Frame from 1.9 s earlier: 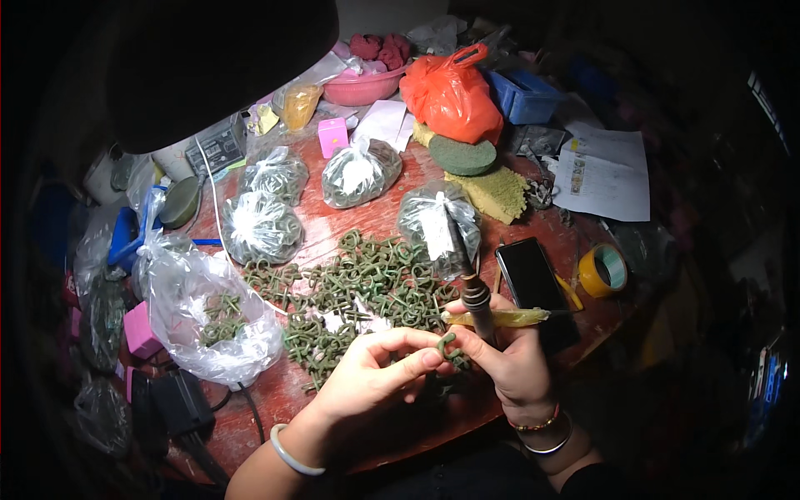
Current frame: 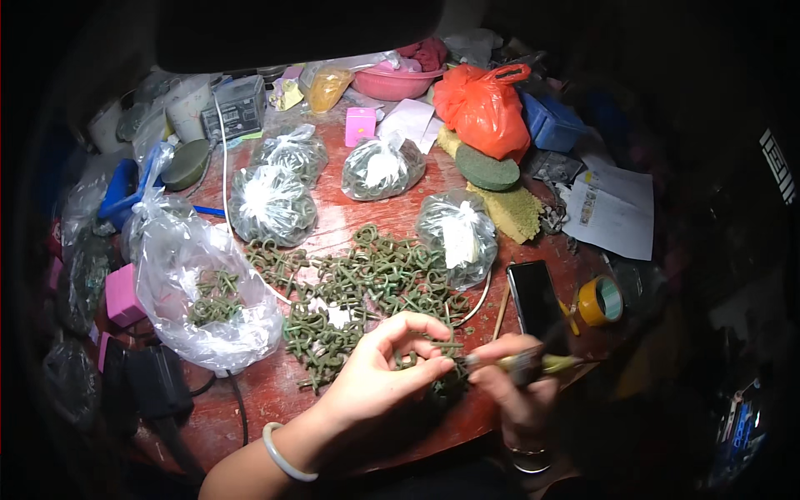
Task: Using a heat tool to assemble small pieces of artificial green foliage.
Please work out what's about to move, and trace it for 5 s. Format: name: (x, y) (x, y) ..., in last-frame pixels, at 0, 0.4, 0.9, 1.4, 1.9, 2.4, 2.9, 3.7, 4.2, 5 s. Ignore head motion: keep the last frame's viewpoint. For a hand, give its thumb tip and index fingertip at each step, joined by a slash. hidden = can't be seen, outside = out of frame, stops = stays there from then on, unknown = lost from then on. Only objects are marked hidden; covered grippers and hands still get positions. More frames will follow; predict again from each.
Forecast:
soldering iron: (528, 365) (479, 298) (497, 290) (556, 339) (530, 354) (521, 349) (545, 329) (512, 368) (490, 332) (512, 333)
yellow-handled craft knife: (544, 364) (510, 333) (535, 351) (573, 352) (557, 342) (551, 341) (553, 331) (541, 349) (539, 331) (551, 340)
small green ring piece: hidden hidden (430, 332) (444, 340) (444, 362) (444, 361) (438, 352) (436, 355) (430, 349) (428, 331)
left hand: (447, 362)/(446, 334) (411, 305)/(411, 335) (421, 329)/(430, 321) (429, 347)/(442, 340) (428, 354)/(437, 362) (430, 354)/(436, 359) (419, 348)/(431, 350) (416, 345)/(429, 361) (419, 353)/(426, 345) (421, 333)/(423, 316)
right hand: (480, 370)/(488, 354) (472, 327)/(485, 304) (483, 340)/(496, 311) (512, 364)/(497, 338) (482, 365)/(491, 347) (479, 364)/(488, 352) (494, 349)/(497, 340) (473, 366)/(481, 348) (470, 351)/(476, 337) (489, 342)/(497, 323)

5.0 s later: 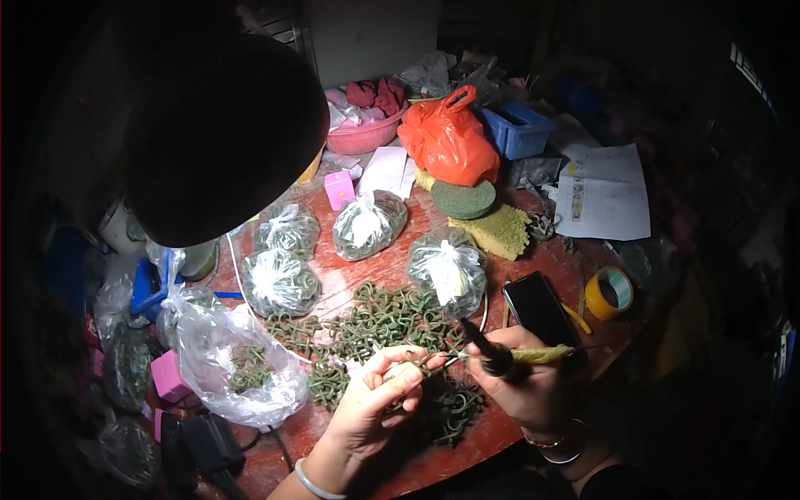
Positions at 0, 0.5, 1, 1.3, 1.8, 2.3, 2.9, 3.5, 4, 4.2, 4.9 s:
soldering iron: (494, 357) (463, 364) (499, 330) (450, 340) (520, 337) (497, 356) (512, 334) (552, 353) (550, 347) (548, 369) (505, 339)
yellow-handled craft knife: (532, 356) (512, 361) (534, 338) (510, 363) (537, 347) (534, 339) (546, 340) (568, 358) (565, 354) (530, 376) (527, 362)
small green ring piece: (422, 369) (416, 367) (430, 369) (446, 382) (431, 373) (434, 375) (445, 390) (451, 384) (459, 394) (455, 395) (458, 378)
left hand: (415, 373)/(417, 356) (409, 374)/(417, 355) (416, 375)/(430, 353) (428, 390)/(442, 375) (411, 380)/(425, 365) (418, 384)/(435, 369) (441, 400)/(439, 379) (445, 399)/(441, 373) (450, 408)/(454, 383) (444, 410)/(447, 385) (442, 389)/(449, 369)
right hand: (474, 370)/(477, 353) (450, 373)/(448, 358) (470, 355)/(469, 341) (448, 374)/(451, 352) (482, 361)/(475, 347) (473, 371)/(472, 357) (483, 352)/(484, 338) (506, 365)/(505, 354) (502, 369)/(503, 358) (503, 397)/(502, 388) (474, 375)/(478, 353)

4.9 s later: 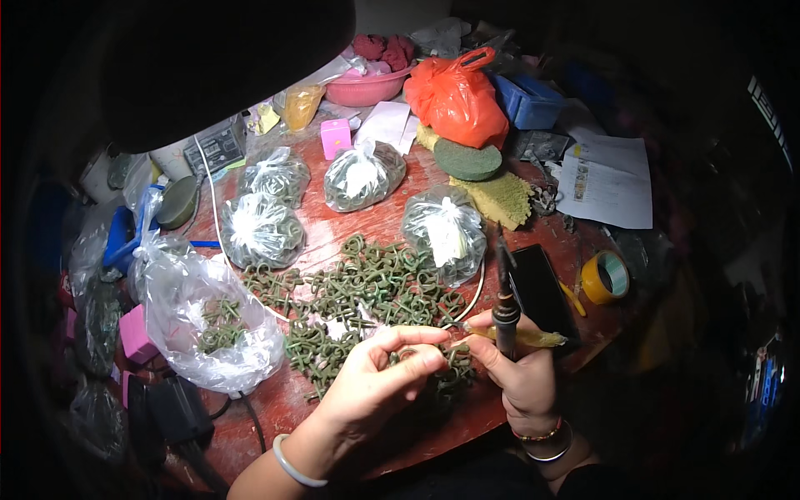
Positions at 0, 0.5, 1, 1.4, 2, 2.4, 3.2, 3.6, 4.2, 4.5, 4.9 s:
soldering iron: (506, 310) (502, 330) (433, 291) (485, 290) (531, 368) (506, 374) (523, 369) (515, 359) (481, 353) (487, 343) (475, 333)
yellow-handled craft knife: (528, 337) (524, 344) (485, 326) (532, 347) (538, 366) (528, 371) (546, 358) (549, 349) (530, 330) (532, 315) (524, 308)
small green ring piece: hidden hidden hidden (450, 338) (437, 355) (436, 356) (438, 359) (440, 365) (435, 371) stops
left hand: (436, 359)/(444, 337) (448, 368)/(459, 365) (400, 337)/(411, 346) (434, 356)/(436, 331) (440, 371)/(436, 341) (441, 371)/(440, 337) (447, 380)/(444, 358) (445, 383)/(444, 366) (439, 382)/(428, 366) (442, 385)/(437, 369) (442, 387)/(435, 370)
right hand: (469, 347)/(476, 322) (461, 360)/(463, 335) (455, 325)/(459, 292) (471, 334)/(487, 304) (469, 374)/(474, 343) (457, 380)/(462, 355) (468, 372)/(478, 356) (469, 371)/(480, 359) (466, 361)/(473, 352) (463, 354)/(473, 348) (458, 346)/(466, 336)

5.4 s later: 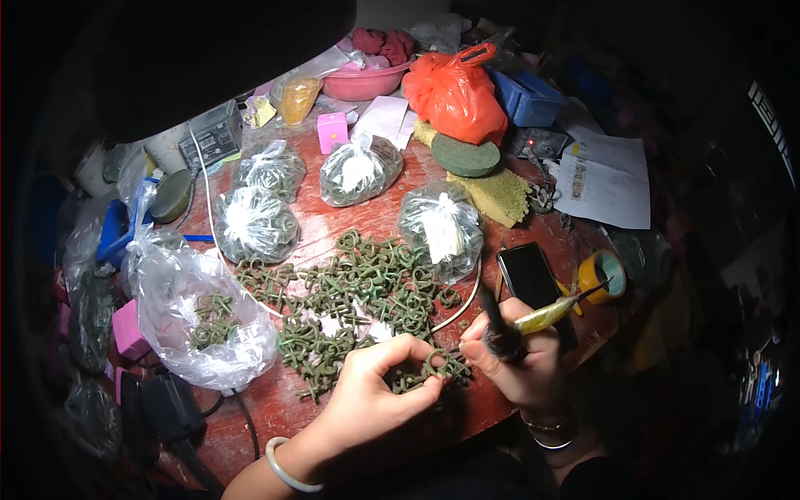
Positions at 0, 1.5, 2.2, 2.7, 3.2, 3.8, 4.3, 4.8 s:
soldering iron: (502, 337) (512, 365) (491, 378) (510, 370) (493, 390) (494, 388) (495, 393) (529, 196)
yellow-handled craft knife: (544, 316) (537, 346) (528, 357) (536, 374) (530, 399) (529, 396) (529, 396) (556, 217)
small green ring piece: (438, 364) (438, 362) (433, 358) (420, 343) (430, 356) (429, 354) (428, 352) (423, 346)
left hand: (438, 381)/(435, 363) (423, 369)/(424, 345) (416, 360)/(419, 340) (421, 351)/(424, 325) (425, 361)/(434, 339) (425, 360)/(432, 337) (424, 357)/(430, 336) (417, 357)/(423, 331)
right hand: (465, 347)/(473, 333) (468, 367)/(469, 353) (464, 368)/(463, 355) (497, 389)/(518, 366) (494, 403)/(507, 388) (492, 400)/(506, 388) (492, 404)/(507, 388) (523, 219)/(540, 205)

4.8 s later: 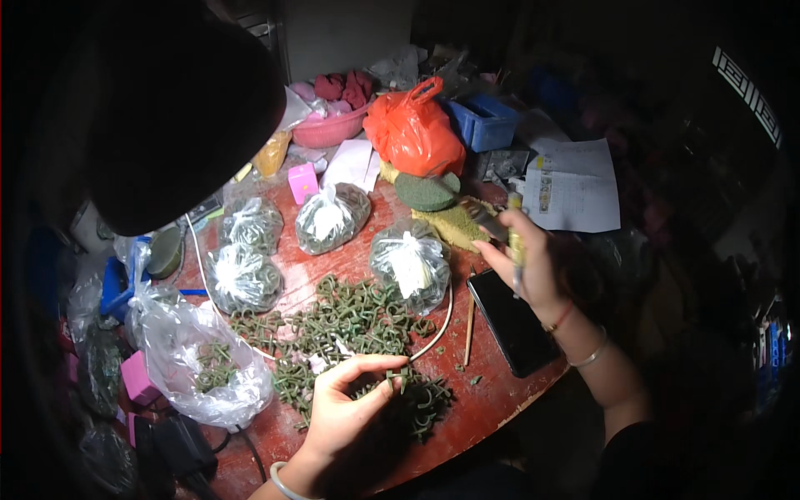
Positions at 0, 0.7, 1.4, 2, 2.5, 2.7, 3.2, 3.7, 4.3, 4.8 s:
soldering iron: (488, 221) (413, 175) (550, 369) (514, 374) (508, 388) (507, 388) (507, 389) (482, 411) stops
yellow-handled craft knife: (516, 237) (449, 182) (561, 376) (543, 395) (540, 407) (540, 406) (541, 404) (516, 415) stops
round green pad: (426, 190) (414, 171) (480, 353) (461, 336) stops
small green ring piece: (400, 375) (394, 375) (356, 348) (407, 383) stops
left hand: (396, 386)/(399, 361) (395, 385)/(398, 361) (362, 359)/(355, 334) (403, 390)/(408, 368) stops
right hand: (484, 245)/(499, 228) (439, 187)/(440, 172) (505, 378)/(519, 355) (516, 391)/(532, 379) (516, 401)/(528, 391) unknown

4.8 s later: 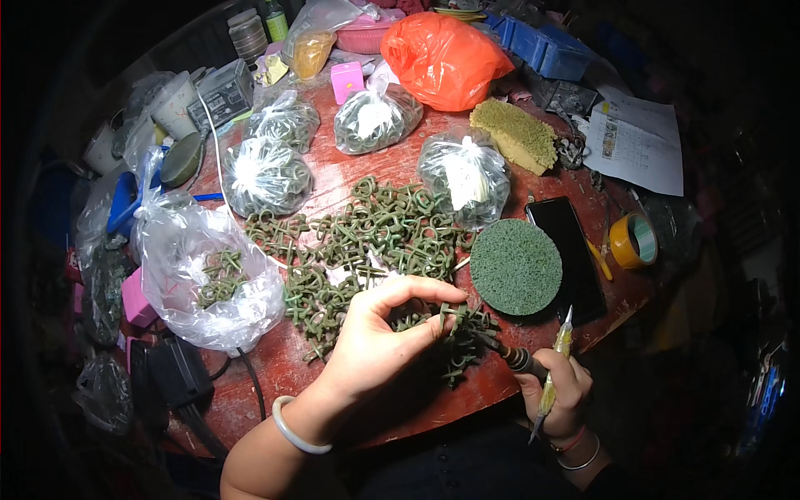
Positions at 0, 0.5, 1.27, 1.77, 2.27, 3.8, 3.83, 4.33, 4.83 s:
soldering iron: (516, 359) (550, 336) (520, 361) (518, 358) (519, 358) (521, 358) (524, 358) (549, 338) (549, 337)
yellow-handled craft knife: (555, 369) (581, 360) (557, 368) (556, 366) (558, 367) (557, 368) (560, 368) (583, 361) (581, 363)
right hand: (513, 372)/(536, 358) (556, 353)/(571, 344) (519, 371)/(540, 361) (518, 370)/(539, 360) (516, 371)/(537, 357) (518, 369)/(540, 359) (519, 370)/(540, 358) (555, 353)/(572, 346) (554, 355)/(571, 347)

